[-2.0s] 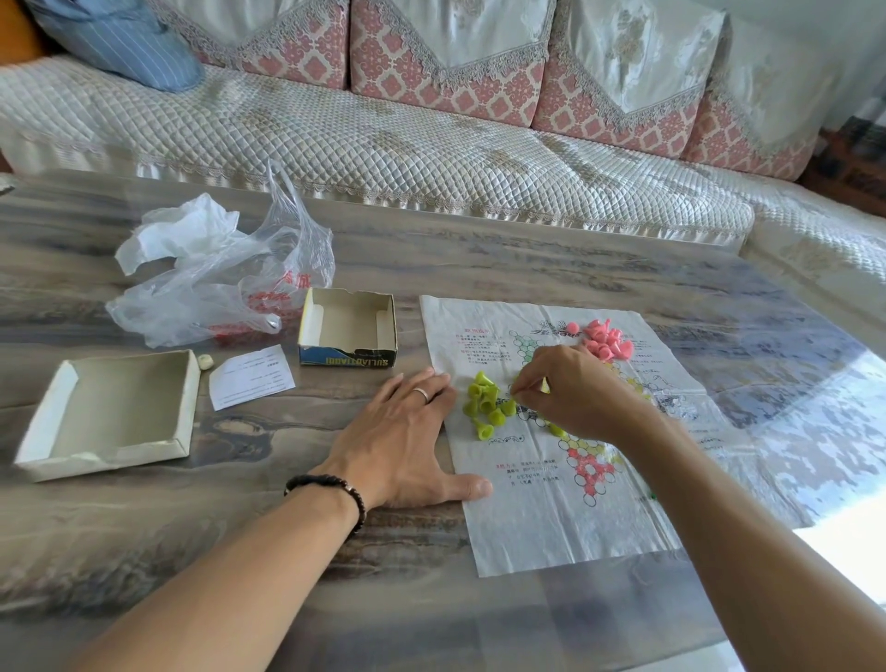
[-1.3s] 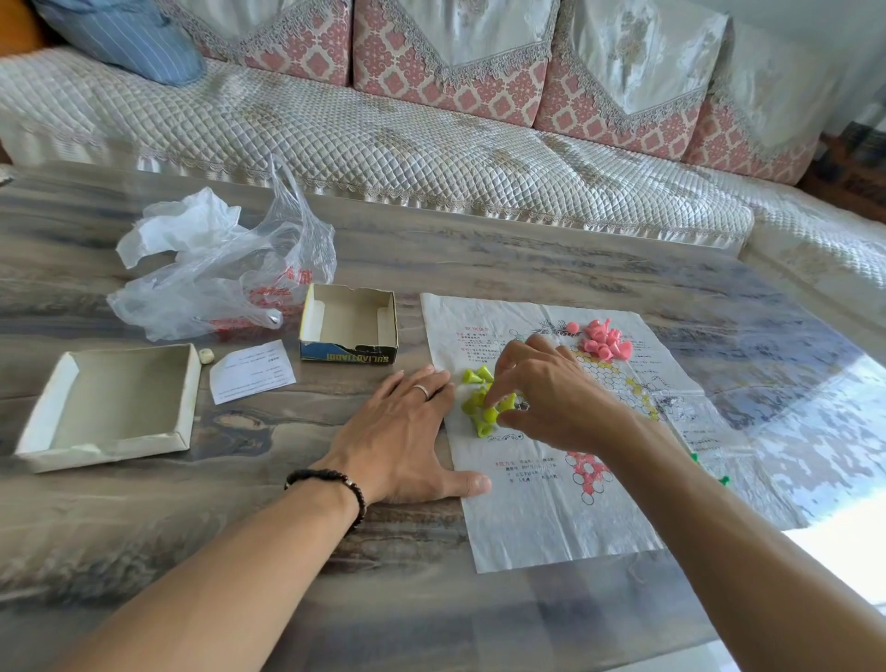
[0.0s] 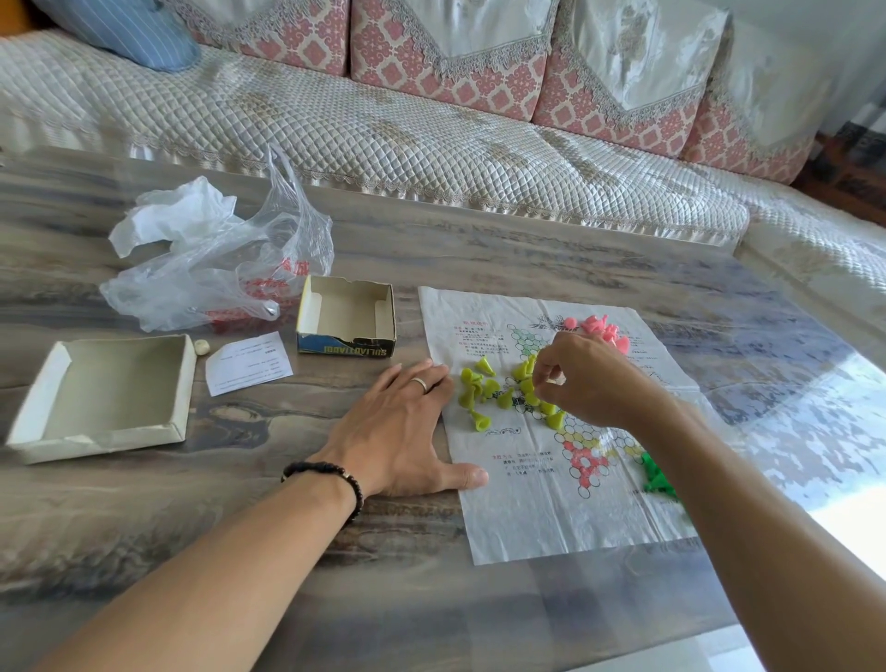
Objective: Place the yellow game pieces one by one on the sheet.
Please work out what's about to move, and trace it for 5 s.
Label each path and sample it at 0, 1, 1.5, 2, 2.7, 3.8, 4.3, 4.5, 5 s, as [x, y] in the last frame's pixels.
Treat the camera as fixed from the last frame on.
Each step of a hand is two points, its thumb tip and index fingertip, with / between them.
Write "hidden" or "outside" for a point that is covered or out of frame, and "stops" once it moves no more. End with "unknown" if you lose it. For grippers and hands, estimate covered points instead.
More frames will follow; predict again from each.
yellow cone game piece: [480, 421] [479, 420] [549, 398] hidden hidden hidden hidden hidden hidden
yellow cone game piece: hidden hidden [492, 388] [492, 388] [492, 388] [521, 371] [514, 365] hidden hidden
right hand: [537, 382]/[533, 379] [477, 415]/[483, 411] [555, 390]/[545, 389] [543, 400]/[540, 392] [501, 370]/[501, 364] [517, 350]/[518, 345] [519, 348]/[508, 349] [512, 363]/[501, 358] [491, 344]/[485, 334]

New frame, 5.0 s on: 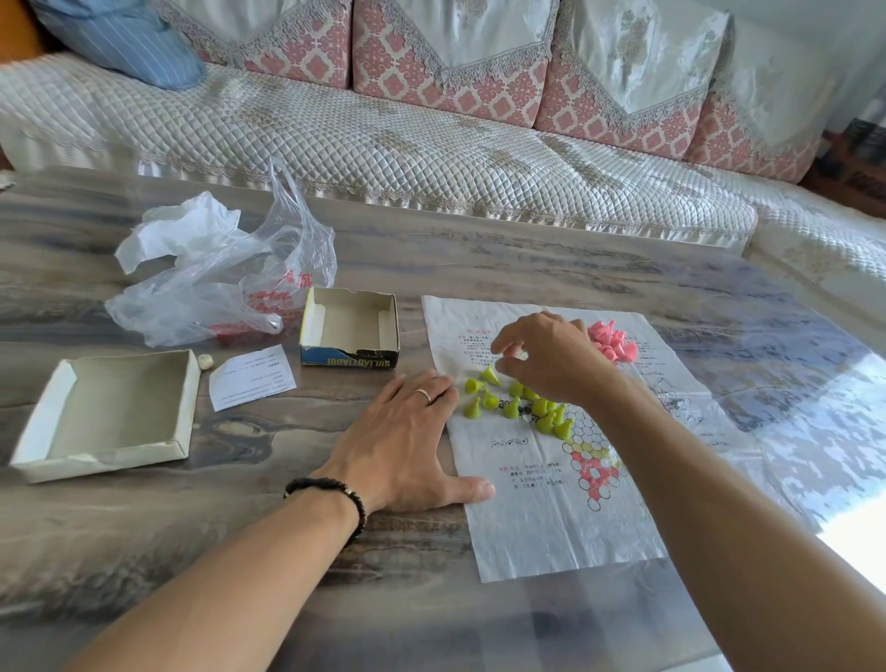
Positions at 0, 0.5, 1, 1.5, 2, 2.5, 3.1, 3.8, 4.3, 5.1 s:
yellow cone game piece: [489, 377] [498, 342] [539, 373] [531, 387] hidden hidden hidden hidden hidden hidden
yellow cone game piece: [472, 385] [472, 385] [472, 385] [472, 385] [472, 385] [470, 380] [479, 352] [540, 382] [528, 395] hidden
right hand: [496, 353]/[490, 343] [503, 338]/[498, 332] [547, 368]/[533, 371] [534, 381]/[523, 384] [531, 383]/[518, 376] [478, 382]/[467, 378] [479, 346]/[483, 350] [545, 380]/[536, 383] [537, 398]/[527, 400] [473, 383]/[480, 377]

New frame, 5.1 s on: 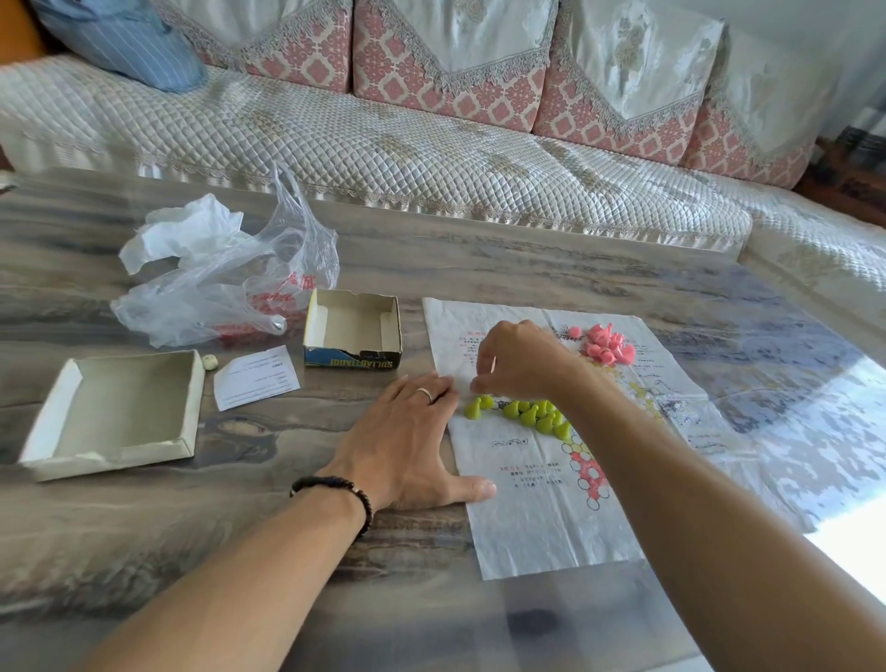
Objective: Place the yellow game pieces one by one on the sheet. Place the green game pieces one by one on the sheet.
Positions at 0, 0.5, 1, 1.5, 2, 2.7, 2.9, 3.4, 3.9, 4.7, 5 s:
yellow cone game piece: [485, 399] [493, 380] [506, 384] [506, 396] stops
yellow cone game piece: [472, 409] [472, 409] [472, 409] [472, 409] [472, 409] [496, 391] [492, 400] stops
green cone game piece: hidden hidden hidden hidden hidden hidden hidden hidden hidden [672, 477] [687, 428]
left hand: [500, 482]/[466, 378] [499, 484]/[465, 381] [499, 486]/[464, 383] [497, 484]/[463, 376] [498, 487]/[464, 388] [496, 485]/[460, 378] [495, 484]/[459, 380] [496, 455]/[459, 380] [532, 480]/[490, 396] [599, 564]/[570, 473] [600, 564]/[568, 473]
right hand: [474, 384]/[482, 378] [494, 359]/[483, 371] [521, 364]/[509, 373] [516, 377]/[504, 381] [487, 392]/[480, 392] [503, 373]/[498, 376] [499, 382]/[494, 387] [501, 374]/[500, 371] [630, 419]/[623, 411] [670, 475]/[663, 473] [687, 429]/[676, 421]

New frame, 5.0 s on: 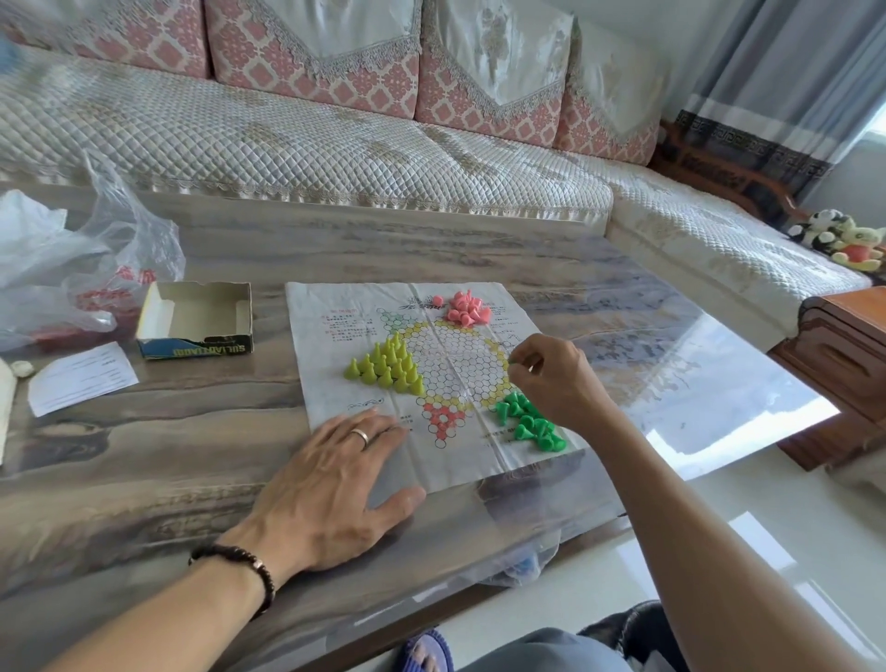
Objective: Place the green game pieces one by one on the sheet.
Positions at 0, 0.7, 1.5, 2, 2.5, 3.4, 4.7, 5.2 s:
green cone game piece: [515, 367] [477, 404] stops
green cone game piece: hidden hidden [512, 362] [492, 386] [486, 395] stops
green cone game piece: hidden hidden hidden hidden [512, 402] [519, 355] [494, 388] [494, 388]
right hand: [515, 368]/[507, 363] [481, 399]/[473, 394] [510, 356]/[507, 359] [507, 379]/[492, 382] [510, 374]/[492, 369] [508, 366]/[518, 350] [539, 358]/[524, 358] [537, 394]/[529, 394]

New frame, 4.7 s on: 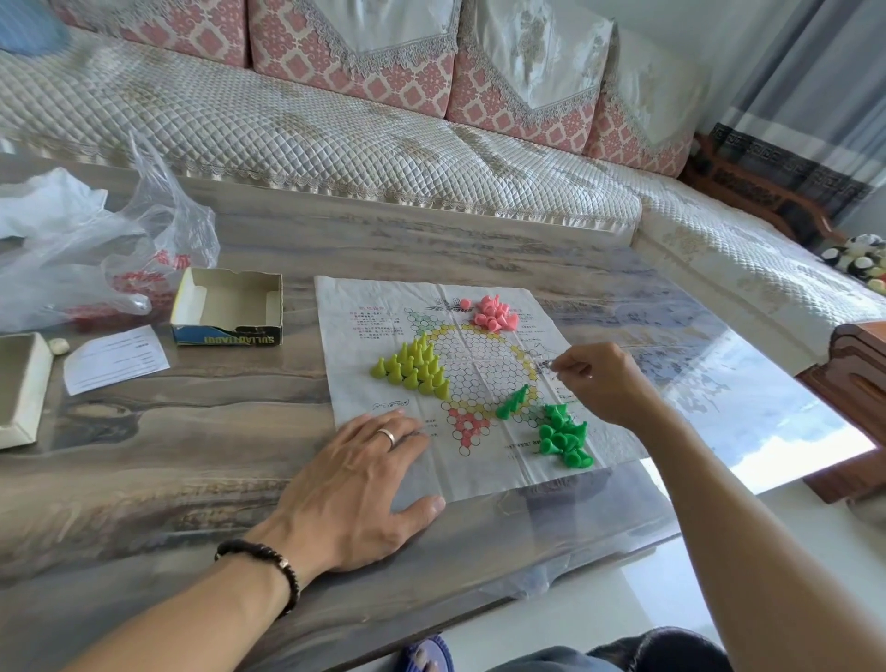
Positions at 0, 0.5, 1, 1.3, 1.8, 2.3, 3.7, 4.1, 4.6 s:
green cone game piece: [554, 413] [555, 411] [542, 371] [528, 391] stops
green cone game piece: hidden hidden hidden hidden [558, 407] [567, 380] [534, 382] stops
green cone game piece: hidden hidden hidden hidden hidden hidden [545, 432] [541, 430] [541, 400]
right hand: [568, 369]/[551, 368] [562, 407]/[554, 406] [541, 377]/[541, 375] [536, 389]/[528, 385] [559, 373]/[556, 367] [558, 381]/[562, 380] [556, 399]/[551, 398] [552, 423]/[533, 420] [548, 405]/[540, 398]

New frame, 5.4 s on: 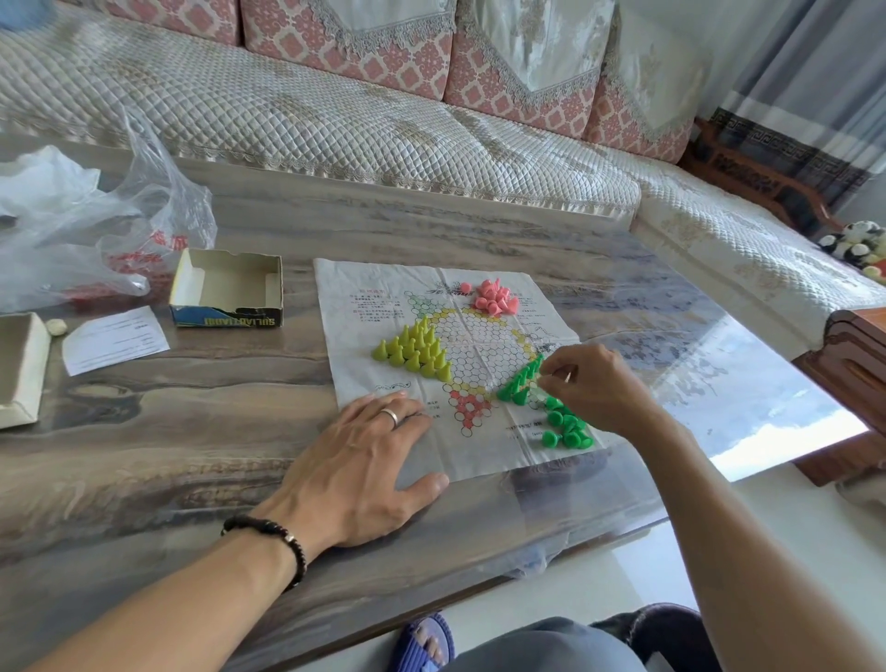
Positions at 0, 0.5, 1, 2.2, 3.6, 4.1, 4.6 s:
green cone game piece: [552, 403] [551, 399] [530, 390] stops
green cone game piece: hidden [556, 418] [556, 418] [568, 411] [537, 382] stops
right hand: [543, 378]/[540, 379] [552, 395]/[544, 387] [540, 391]/[534, 392] [571, 406]/[561, 402] [542, 389]/[539, 382] [547, 380]/[543, 370] [565, 393]/[576, 404]

